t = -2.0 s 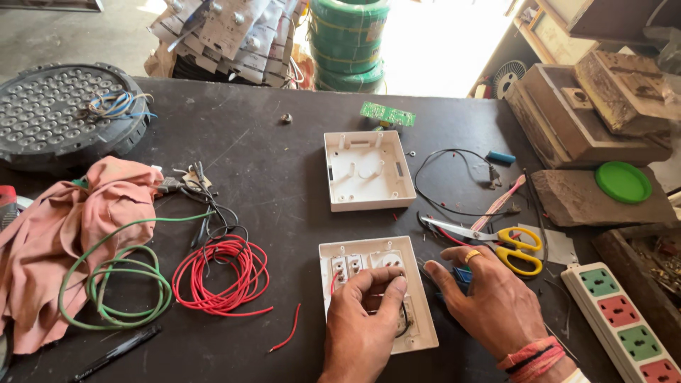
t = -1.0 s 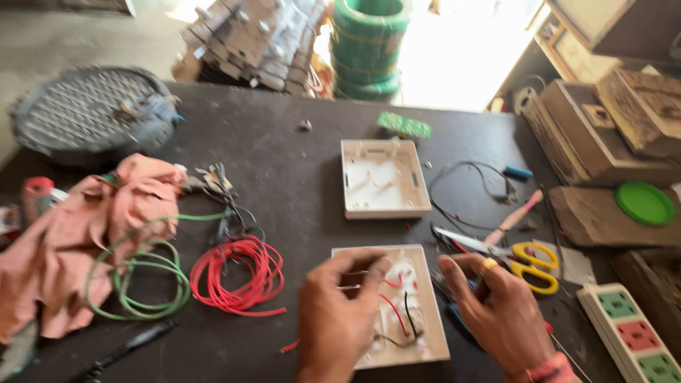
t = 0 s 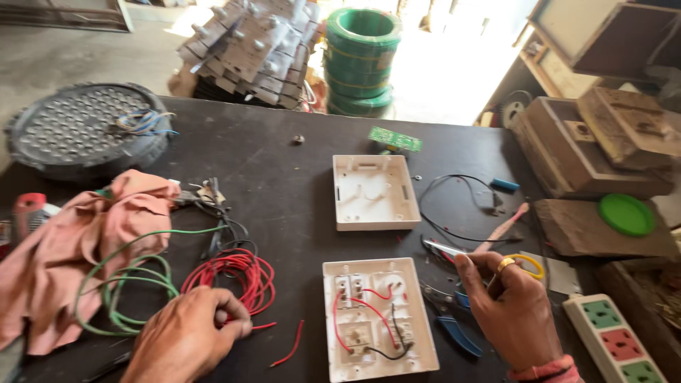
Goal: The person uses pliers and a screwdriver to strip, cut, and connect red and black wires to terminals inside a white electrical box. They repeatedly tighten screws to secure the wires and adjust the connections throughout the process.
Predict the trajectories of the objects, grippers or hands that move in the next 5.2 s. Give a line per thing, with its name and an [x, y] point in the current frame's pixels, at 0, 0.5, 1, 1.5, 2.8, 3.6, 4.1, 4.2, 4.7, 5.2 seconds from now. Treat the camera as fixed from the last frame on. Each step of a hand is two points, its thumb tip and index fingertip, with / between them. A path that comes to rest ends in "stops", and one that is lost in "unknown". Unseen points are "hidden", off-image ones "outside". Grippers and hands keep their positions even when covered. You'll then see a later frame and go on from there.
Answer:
coil of red wire: [232, 283] [247, 285] [234, 339] [210, 344] [243, 305] [268, 312] [271, 311] [264, 311] [285, 312] [274, 317]
red-handled screwdriver: [530, 341] [530, 341] [530, 341] [530, 341] hidden hidden hidden [499, 333] [460, 315] [434, 316]
white switch panel with terminals: [379, 317] [379, 317] [379, 317] [379, 317] [379, 317] [379, 317] [366, 309] [356, 309] [378, 301] [376, 300]
left hand: [244, 329]/[236, 321] [237, 251]/[237, 247] [146, 210]/[139, 208] [123, 193]/[96, 195] [336, 297]/[330, 292] [369, 363]/[352, 343] outside/[351, 349] [343, 380]/[339, 347] [388, 354]/[372, 322] [396, 323]/[372, 319]
right hand: [463, 262]/[468, 260] [449, 284]/[463, 285] [431, 324]/[444, 281] [422, 275]/[430, 269] [437, 339]/[451, 282] [480, 306]/[498, 298] [473, 283]/[484, 282] [469, 300]/[482, 292] [465, 312]/[481, 278] [427, 320]/[442, 287]

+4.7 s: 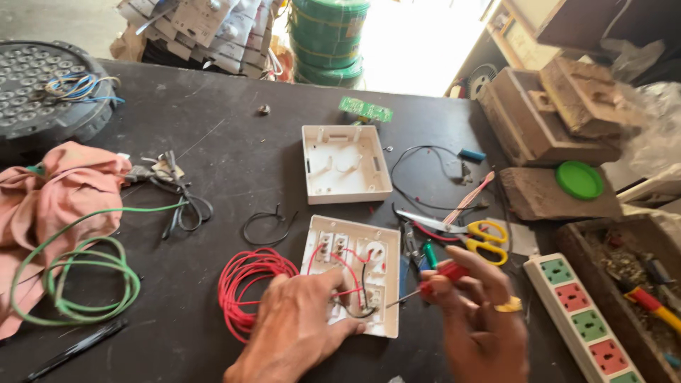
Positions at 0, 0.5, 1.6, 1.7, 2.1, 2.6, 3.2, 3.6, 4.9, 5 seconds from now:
coil of red wire: [253, 289] [231, 290] stops
red-handled screwdriver: [434, 283] [410, 285] [399, 294] [397, 294] [394, 297] [393, 301] [394, 295] [397, 293] [424, 282] [425, 263]
short black wire: [365, 302] [365, 302] [365, 302] [365, 302] [365, 302] [343, 284] [342, 284] [345, 282] [317, 294] [302, 302]
left hand: [361, 326]/[345, 296] [369, 296]/[344, 292] [364, 321]/[366, 304] [361, 322]/[368, 302] [356, 319]/[353, 305] [361, 320]/[354, 310] [361, 324]/[359, 312] [362, 320]/[359, 310] [331, 296]/[328, 276] [325, 307]/[324, 294]
right hand: [437, 280]/[453, 247] [401, 290]/[416, 257] [403, 296]/[409, 265] [406, 295]/[408, 264] [407, 304]/[403, 268] [409, 308]/[401, 280] [409, 303]/[408, 272] [410, 298]/[403, 262] [397, 267]/[408, 264] [419, 261]/[410, 256]

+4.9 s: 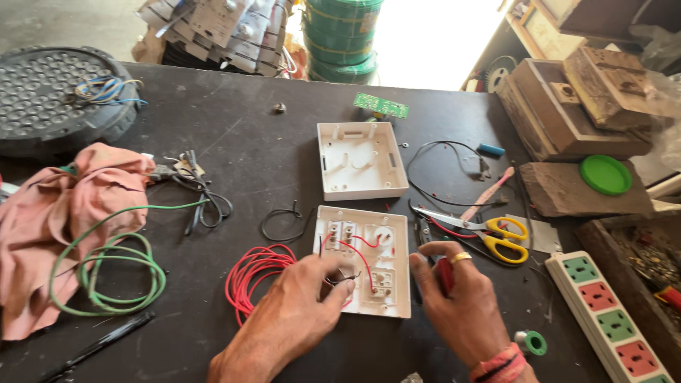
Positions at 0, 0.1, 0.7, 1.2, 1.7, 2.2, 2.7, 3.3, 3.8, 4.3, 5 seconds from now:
red-handled screwdriver: [445, 274] [446, 255] [371, 256] [348, 270] [342, 265] [331, 267] [331, 260] [325, 261] [416, 263] [408, 264] [405, 266]
white switch panel with terminals: [362, 261] [362, 261] [354, 259] [352, 257] [352, 258] [351, 258] [348, 259] [349, 256] [351, 263] stops
short black wire: [343, 279] [333, 287] [335, 309] [331, 307] [332, 306] [331, 306] [329, 306] [330, 304] [336, 287] [333, 280] [347, 281]
left hand: [353, 287]/[349, 267] [346, 297]/[345, 285] [330, 319]/[333, 302] [330, 319]/[331, 302] [331, 319]/[332, 300] [330, 315]/[331, 303] [328, 315]/[330, 304] [330, 314]/[331, 301] [344, 302]/[335, 289] [338, 285]/[330, 274] [344, 289]/[338, 287]
right hand: [417, 259]/[428, 257] [440, 254]/[430, 249] [375, 263]/[374, 238] [376, 264]/[364, 240] [364, 271]/[352, 245] [365, 277]/[342, 239] [354, 273]/[340, 237] [359, 269]/[345, 234] [398, 265]/[413, 249] [394, 268]/[410, 254] [392, 265]/[410, 253]

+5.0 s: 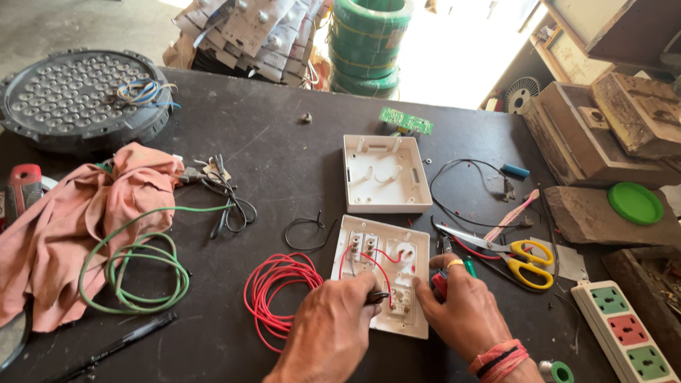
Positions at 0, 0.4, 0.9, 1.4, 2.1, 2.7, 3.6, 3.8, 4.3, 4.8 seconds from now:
coil of red wire: [282, 295] [282, 295] [282, 295] [282, 295] [282, 295] [282, 295] [282, 295] [282, 295] [282, 295] [294, 283]
red-handled screwdriver: [438, 284] [437, 284] [436, 285] [438, 287] [435, 283] [459, 274] [461, 287] stops
short black wire: [378, 296] [377, 298] [371, 291] [382, 295] [355, 251] hidden hidden hidden hidden hidden
left hand: [374, 304]/[369, 301] [373, 301]/[369, 290] [375, 294]/[366, 281] [377, 297]/[377, 289] [375, 245]/[375, 229] [226, 202]/[198, 182] [241, 194]/[215, 180] [224, 187]/[215, 182] [348, 350]/[333, 318] [351, 322]/[352, 306]
right hand: [420, 281]/[438, 270] [426, 282]/[439, 269] [424, 283]/[439, 270] [427, 283]/[441, 271] [423, 281]/[437, 266] [435, 259]/[448, 257] [527, 215]/[526, 210] [523, 225]/[525, 218] [418, 355]/[422, 338] [413, 346]/[425, 335]

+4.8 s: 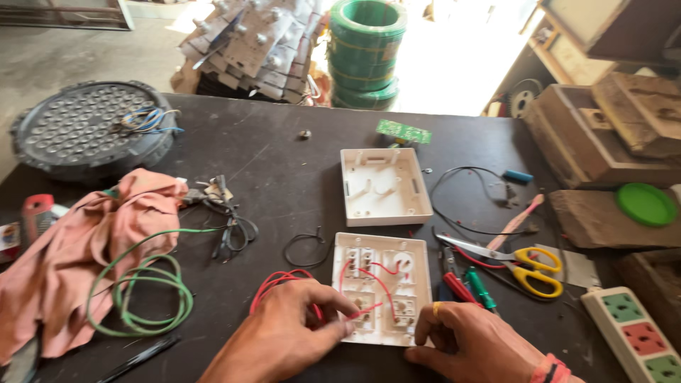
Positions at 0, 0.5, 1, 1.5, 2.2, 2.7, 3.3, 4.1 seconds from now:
blue-handled pliers: [448, 271] [448, 271] [448, 271] [460, 274] [464, 262] [419, 270] [413, 273] [410, 279]
coil of red wire: [281, 289] [310, 277] [306, 281] [303, 287] [299, 296] stops
red-handled screwdriver: [461, 289] [483, 291] [502, 254] [531, 268] stops
white switch panel with terminals: [381, 288] [393, 277] stops
left hand: [348, 328]/[350, 312] [377, 286]/[368, 288] [380, 305]/[376, 297] [377, 305]/[383, 291] [390, 276]/[389, 266] [391, 276]/[393, 263] [390, 276]/[392, 262] [393, 276]/[390, 274]
right hand: [412, 353]/[425, 341] [479, 285]/[496, 279] [473, 267]/[495, 259] [443, 302]/[470, 263] [448, 270]/[442, 259] [414, 292]/[409, 249] [406, 294]/[404, 251] [407, 296]/[409, 273]

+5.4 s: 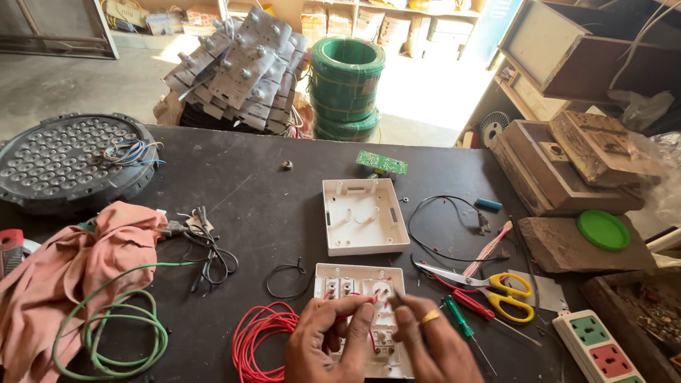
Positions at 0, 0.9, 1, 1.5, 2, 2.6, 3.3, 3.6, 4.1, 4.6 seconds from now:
blue-handled pliers: [400, 304] [392, 306] [394, 306] [474, 291] [449, 307] [465, 305] stops
left hand: [366, 314]/[362, 299] [380, 313]/[375, 305] [379, 316]/[376, 305] [381, 321]/[376, 306] [370, 327]/[363, 316] [375, 344]/[371, 331] [367, 342]/[361, 329] [365, 339]/[360, 327] stops
right hand: [401, 307]/[394, 296] [395, 314]/[398, 309] [396, 314]/[399, 309] [496, 265]/[480, 272] [437, 310]/[457, 295] [388, 336]/[380, 337] [418, 311]/[415, 304] [397, 296]/[394, 282] [391, 302]/[394, 291] [394, 301]/[403, 286]

